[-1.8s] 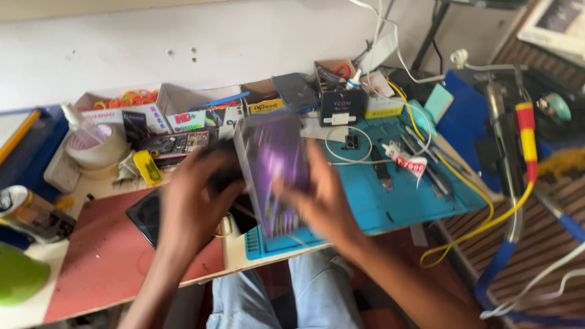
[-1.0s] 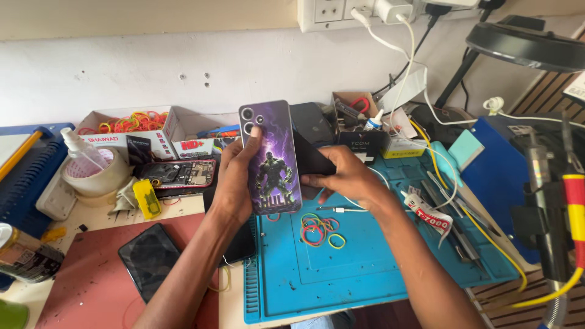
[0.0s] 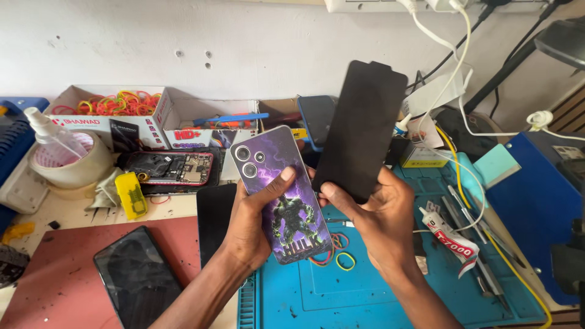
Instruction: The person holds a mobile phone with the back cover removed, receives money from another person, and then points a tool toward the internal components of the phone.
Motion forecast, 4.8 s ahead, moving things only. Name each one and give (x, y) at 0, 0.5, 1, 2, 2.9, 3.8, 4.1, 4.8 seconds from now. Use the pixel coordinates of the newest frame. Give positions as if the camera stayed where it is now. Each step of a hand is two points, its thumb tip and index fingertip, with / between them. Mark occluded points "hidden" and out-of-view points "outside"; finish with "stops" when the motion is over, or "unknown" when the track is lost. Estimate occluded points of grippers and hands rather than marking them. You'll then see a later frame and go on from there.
smartphone body: (282, 195) (277, 191) (275, 190) (275, 190) (247, 175) (293, 289) (297, 270) (309, 264)
purple Hulk phone back cover with black inside: (282, 195) (277, 191) (275, 190) (275, 190) (247, 175) (293, 289) (297, 270) (309, 264)
black screen protector sheet: (361, 131) (385, 126) (383, 127) (362, 141) (351, 149) (343, 172) (356, 148) (414, 136)
left hand: (292, 170)/(295, 153) (289, 169)/(300, 163) (292, 174)/(294, 159) (302, 182)/(302, 166) (269, 158)/(264, 148) (327, 260)/(348, 248) (324, 261)/(352, 228) (346, 257)/(361, 193)
right hand: (325, 190)/(332, 172) (324, 189)/(333, 174) (323, 190)/(333, 173) (318, 201)/(318, 181) (312, 211)/(318, 193) (342, 230)/(338, 201) (350, 218)/(354, 198) (364, 204)/(367, 161)

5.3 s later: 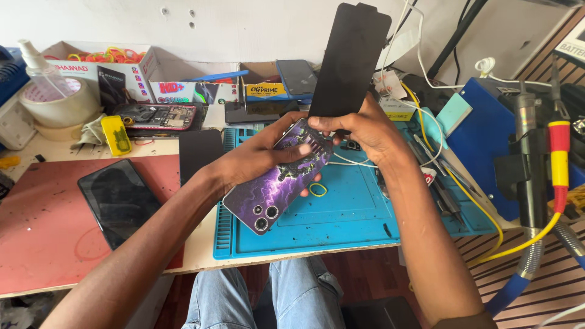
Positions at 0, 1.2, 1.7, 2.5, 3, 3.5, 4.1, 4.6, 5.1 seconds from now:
smartphone body: (279, 175) (283, 161) (276, 162) (254, 140) (233, 128) (254, 110) (284, 130) (281, 173) (278, 160)
purple Hulk phone back cover with black inside: (279, 175) (284, 161) (277, 163) (255, 141) (235, 128) (255, 111) (286, 130) (282, 173) (279, 160)
black screen protector sheet: (350, 64) (362, 71) (351, 83) (328, 93) (321, 99) (354, 81) (380, 77) (348, 87) (365, 76)
left hand: (311, 148)/(320, 116) (287, 114)/(280, 96) (284, 114)/(286, 100) (248, 91)/(247, 77) (219, 78)/(216, 62) (208, 73)/(214, 74) (261, 132)/(272, 109) (293, 169)/(310, 155) (291, 154)/(309, 125)
right hand: (315, 124)/(323, 105) (311, 102)/(319, 95) (301, 117)/(310, 110) (286, 139)/(294, 116) (283, 146)/(289, 127) (314, 123)/(320, 108) (339, 107)/(348, 91) (322, 125)/(330, 96) (324, 121)/(331, 105)

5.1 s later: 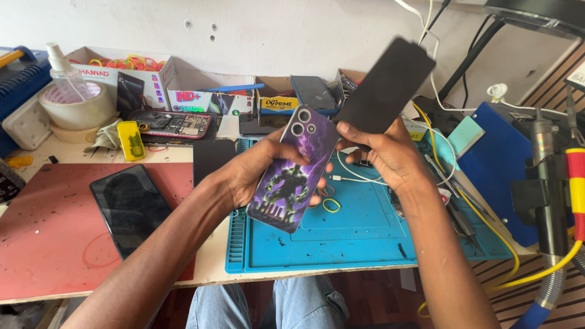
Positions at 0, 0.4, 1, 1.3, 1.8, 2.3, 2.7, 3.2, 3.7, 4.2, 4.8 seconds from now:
smartphone body: (293, 169) (291, 157) (290, 153) (294, 153) (285, 149) (277, 144) (277, 143) (287, 139) (326, 113) (323, 116) (326, 123)
purple Hulk phone back cover with black inside: (293, 169) (291, 157) (290, 153) (294, 153) (379, 142) (309, 246) stops
black screen protector sheet: (386, 89) (370, 103) (354, 108) (355, 105) (464, 96) (307, 313) (374, 162) (386, 192) stops
left hand: (309, 163)/(325, 135) (309, 132)/(314, 127) (298, 124)/(302, 125) (297, 121)/(306, 122) (239, 96)/(303, 110) (223, 93)/(294, 104) (222, 91)/(296, 101) (252, 95)/(309, 109) (292, 138)/(290, 124) (290, 136)/(279, 131) (284, 127)/(288, 134)
right hand: (341, 132)/(348, 116) (328, 131)/(336, 124) (310, 146)/(318, 141) (310, 149)/(322, 128) (398, 138)/(420, 121) (324, 273)/(312, 258) (372, 197)/(387, 204) (293, 174)/(291, 131) (318, 147)/(333, 102) (310, 150)/(322, 109) (315, 152)/(332, 113)

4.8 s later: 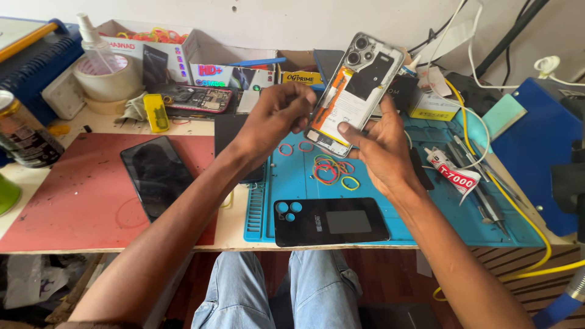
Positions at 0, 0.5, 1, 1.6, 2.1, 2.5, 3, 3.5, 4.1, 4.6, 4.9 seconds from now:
left hand: (310, 98)/(313, 106) (272, 57)/(276, 86) (313, 114)/(314, 104) (317, 120)/(305, 114) (315, 117)/(308, 115) (286, 76)/(284, 102) (311, 108)/(315, 98) (311, 107)/(316, 96) (311, 111)/(301, 107) (300, 100)/(301, 97) (310, 116)/(313, 105)
right hand: (340, 125)/(361, 84) (338, 132)/(354, 87) (337, 134)/(357, 89) (333, 136)/(354, 90) (336, 135)/(357, 95) (335, 137)/(351, 93) (335, 133)/(355, 86) (338, 129)/(361, 91) (332, 135)/(354, 95) stops

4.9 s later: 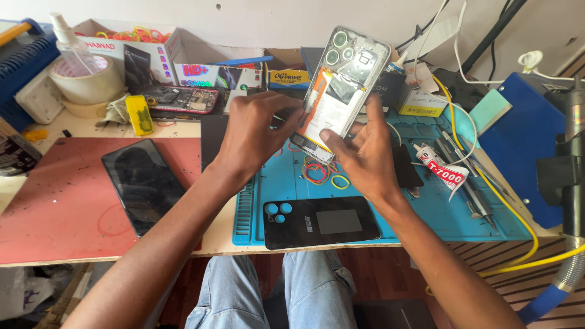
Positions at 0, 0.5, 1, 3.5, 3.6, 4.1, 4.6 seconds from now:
smartphone body: (340, 93) (338, 97) (343, 96) (277, 109) (292, 103) (334, 100) (308, 108)
left hand: (298, 115)/(300, 104) (299, 111)/(299, 96) (298, 110)/(302, 101) outside outside (303, 118)/(291, 110) (293, 99)/(313, 106)
right hand: (324, 132)/(346, 92) (323, 135)/(343, 85) (328, 133)/(347, 92) (297, 155)/(301, 137) (300, 154)/(305, 135) (318, 137)/(336, 99) (313, 154)/(331, 126)

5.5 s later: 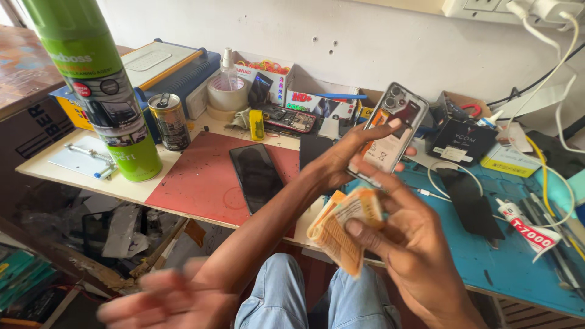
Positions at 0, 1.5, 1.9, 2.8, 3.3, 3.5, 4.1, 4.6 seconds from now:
smartphone body: (388, 134) (329, 201) (334, 207) (346, 212) (344, 217) (347, 213) (349, 224) (363, 227)
bunch of rupee banknotes: (346, 227) (385, 255) (385, 260) (399, 284) (397, 287) (401, 293) (411, 270) (414, 279)
left hand: (394, 120)/(406, 134) (366, 239)/(355, 209) (374, 243)/(363, 212) (380, 255)/(374, 223) (382, 261)/(378, 228) (386, 263)/(380, 226) (387, 265)/(371, 227) (393, 272)/(379, 233)
right hand: (355, 226)/(358, 173) (416, 247)/(427, 240) (425, 246)/(427, 237) (429, 266)/(430, 251) (441, 274)/(443, 262) (422, 288)/(430, 283) (413, 263)/(429, 239) (411, 272)/(420, 238)

